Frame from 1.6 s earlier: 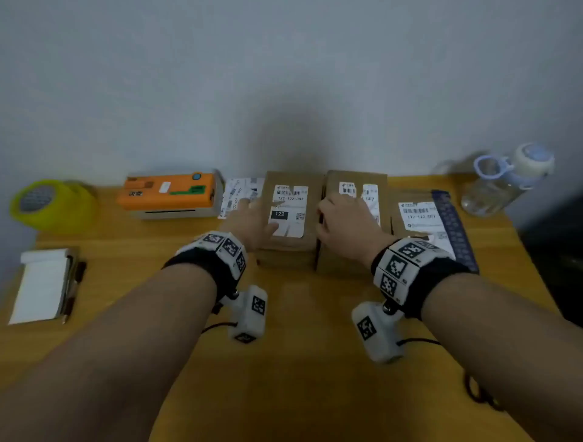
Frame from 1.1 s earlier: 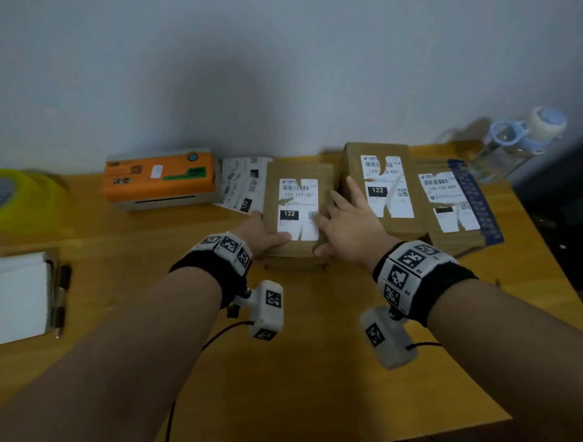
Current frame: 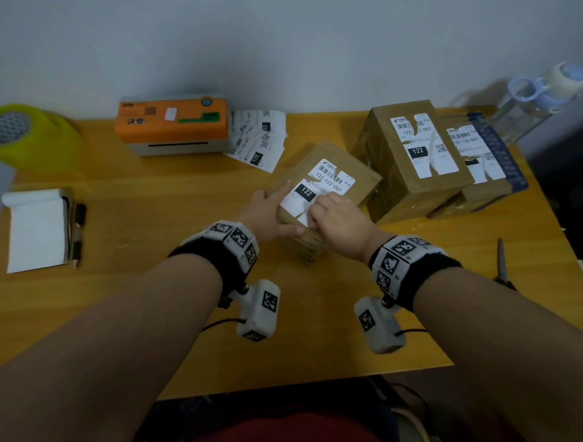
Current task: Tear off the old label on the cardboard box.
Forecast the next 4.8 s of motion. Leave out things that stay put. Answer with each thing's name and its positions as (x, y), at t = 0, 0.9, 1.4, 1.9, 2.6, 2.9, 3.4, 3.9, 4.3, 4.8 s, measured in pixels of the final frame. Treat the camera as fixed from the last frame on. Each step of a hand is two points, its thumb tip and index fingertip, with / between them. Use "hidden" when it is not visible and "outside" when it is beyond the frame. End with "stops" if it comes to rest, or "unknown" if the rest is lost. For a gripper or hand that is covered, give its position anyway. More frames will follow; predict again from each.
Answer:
torn white label strip: (335, 190) (303, 207) (317, 207) (345, 193) (372, 174) (400, 150) (307, 187) (247, 223) (248, 239) (248, 239)
left hand: (303, 229)/(287, 180) (293, 214)/(285, 177) (293, 214)/(286, 177) (293, 214)/(285, 177) (296, 215)/(291, 175) (294, 214)/(289, 175) (310, 162)/(303, 188) (246, 215)/(244, 225) (247, 233)/(236, 235) (268, 188)/(255, 172)
right hand: (318, 228)/(316, 228) (302, 214)/(306, 218) (312, 209)/(316, 213) (358, 193)/(362, 198) (392, 164)/(392, 171) (410, 149)/(411, 154) (314, 194)/(315, 194) (307, 197)/(303, 190) (307, 199)/(301, 194) (301, 194)/(281, 182)

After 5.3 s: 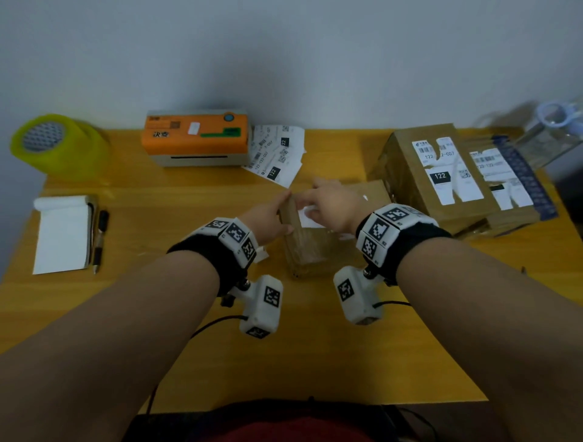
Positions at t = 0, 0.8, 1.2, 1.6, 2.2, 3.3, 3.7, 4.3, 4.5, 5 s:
white shipping label: (314, 218) (314, 228) (313, 229) (318, 232) (319, 228) (333, 231) (342, 226) (356, 229) (354, 230) (354, 225)
left hand: (292, 228)/(287, 188) (289, 230)/(287, 191) (289, 230)/(287, 191) (289, 230)/(287, 193) (304, 237)/(294, 187) (304, 238)/(294, 187) (304, 237)/(294, 187) (306, 236)/(293, 186) stops
right hand: (307, 208)/(295, 206) (304, 211)/(297, 210) (304, 211)/(302, 213) (311, 218)/(310, 217) (307, 210)/(304, 210) (327, 221)/(328, 225) (348, 227)/(343, 226) (364, 210)/(361, 215) (357, 207)/(352, 210) (348, 206)/(348, 205)

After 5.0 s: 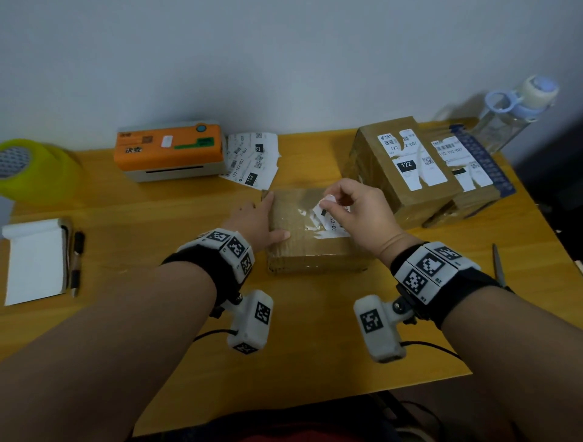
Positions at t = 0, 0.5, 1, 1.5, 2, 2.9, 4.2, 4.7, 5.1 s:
white shipping label: (331, 218) (328, 219) (336, 218) (330, 219) (326, 218) (325, 220) (345, 184) (331, 201) (315, 183)
left hand: (290, 233)/(270, 190) (302, 205)/(299, 207) (333, 232)/(322, 196) (325, 232)/(322, 191) (311, 232)/(309, 201) (314, 231)/(306, 195) (313, 230)/(305, 197) (295, 205)/(291, 206) (311, 194)/(306, 193)
right hand: (323, 199)/(323, 198) (336, 202)/(329, 168) (347, 223)/(349, 194) (345, 207)/(347, 198) (347, 209)/(347, 195) (342, 204)/(344, 210) (355, 176)/(353, 182) (339, 205)/(341, 194) (322, 190)/(324, 182)

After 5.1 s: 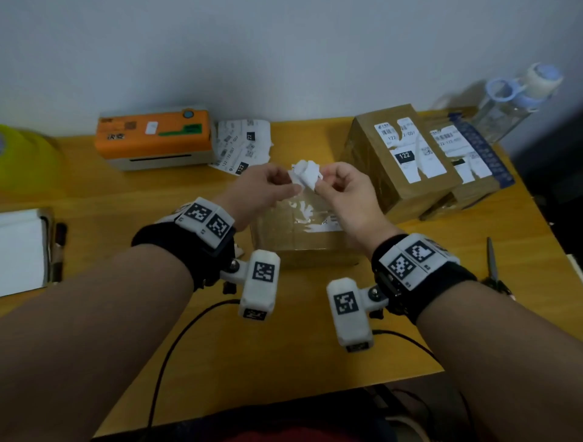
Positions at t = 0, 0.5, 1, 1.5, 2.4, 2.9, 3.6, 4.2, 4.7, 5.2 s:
small cardboard box: (308, 225) (308, 225) (308, 225) (308, 225) (310, 224) (316, 214) (311, 215) stops
white shipping label: (305, 174) (256, 178) (239, 243) (237, 243) hidden hidden hidden (237, 250) stops
small white label scrap: (324, 224) (324, 224) (324, 224) (324, 224) (327, 223) (329, 222) (299, 218) (287, 220) (287, 217) (285, 215)
left hand: (301, 185)/(297, 184) (257, 174)/(254, 180) (240, 240)/(232, 234) (236, 250)/(227, 251) (287, 233)/(283, 209) (299, 227)/(314, 210) (299, 245)/(284, 203) (268, 216)/(270, 192) (270, 218)/(270, 194) (272, 222)/(274, 200)
right hand: (313, 181)/(316, 173) (290, 192)/(285, 168) (301, 208)/(293, 203) (307, 225)/(299, 220) (312, 216)/(300, 206) (348, 232)/(342, 199) (313, 223)/(312, 195) (289, 215)/(269, 210) (287, 225)/(286, 213) (283, 221)/(289, 213)

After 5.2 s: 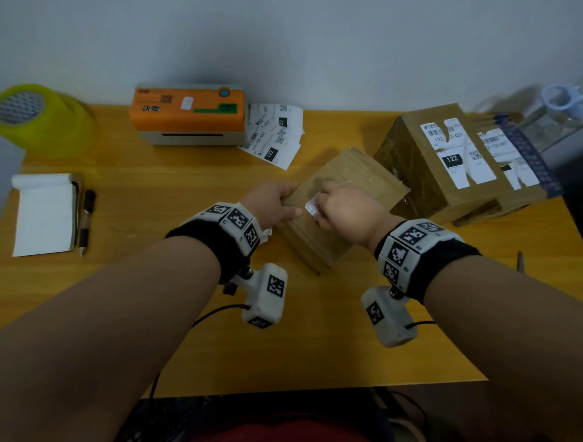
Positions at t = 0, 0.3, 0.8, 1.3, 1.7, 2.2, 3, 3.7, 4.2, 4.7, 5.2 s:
small white label scrap: (312, 206) (316, 206) (311, 205) (313, 205) (314, 203) (311, 203) (319, 195) (327, 192) (365, 159) (285, 187) (265, 218)
left hand: (302, 211)/(305, 189) (302, 214)/(300, 187) (302, 211)/(306, 191) (303, 210)/(307, 193) (304, 212)/(306, 194) (300, 210)/(301, 175) (301, 209)/(301, 176) (302, 209)/(301, 176) (303, 208)/(302, 174) (285, 185)/(281, 189) (265, 229)/(260, 226)
right hand: (314, 212)/(319, 204) (327, 207)/(330, 206) (314, 215)/(317, 215) (320, 204)/(320, 201) (315, 202)/(320, 206) (312, 210)/(317, 211) (317, 201)/(326, 207) (335, 189)/(340, 197) (366, 164)/(369, 167) (330, 185)/(334, 182) (322, 182)/(328, 184)

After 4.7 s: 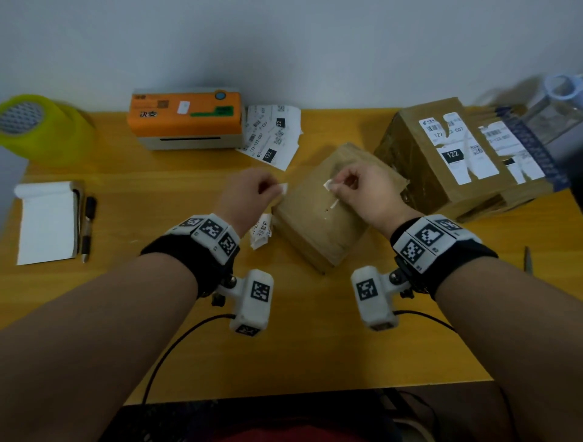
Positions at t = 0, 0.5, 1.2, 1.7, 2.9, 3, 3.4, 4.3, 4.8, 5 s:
small white label scrap: (282, 189) (264, 220) hidden hidden hidden hidden hidden hidden hidden hidden
left hand: (283, 186)/(279, 191) (265, 231)/(260, 228) (315, 213)/(318, 181) (321, 216)/(322, 181) (261, 208)/(259, 209) (261, 220)/(254, 216) (258, 229)/(254, 244) (257, 222)/(256, 223) (264, 233)/(252, 239) (269, 206)/(261, 218)
right hand: (328, 185)/(332, 182) (320, 182)/(326, 184) (328, 182)/(334, 184) (341, 180)/(343, 185) (355, 191)/(354, 172) (354, 190)/(348, 174) (348, 183)/(346, 182) (353, 187)/(352, 185) (345, 198)/(348, 195) (347, 193)/(353, 195)

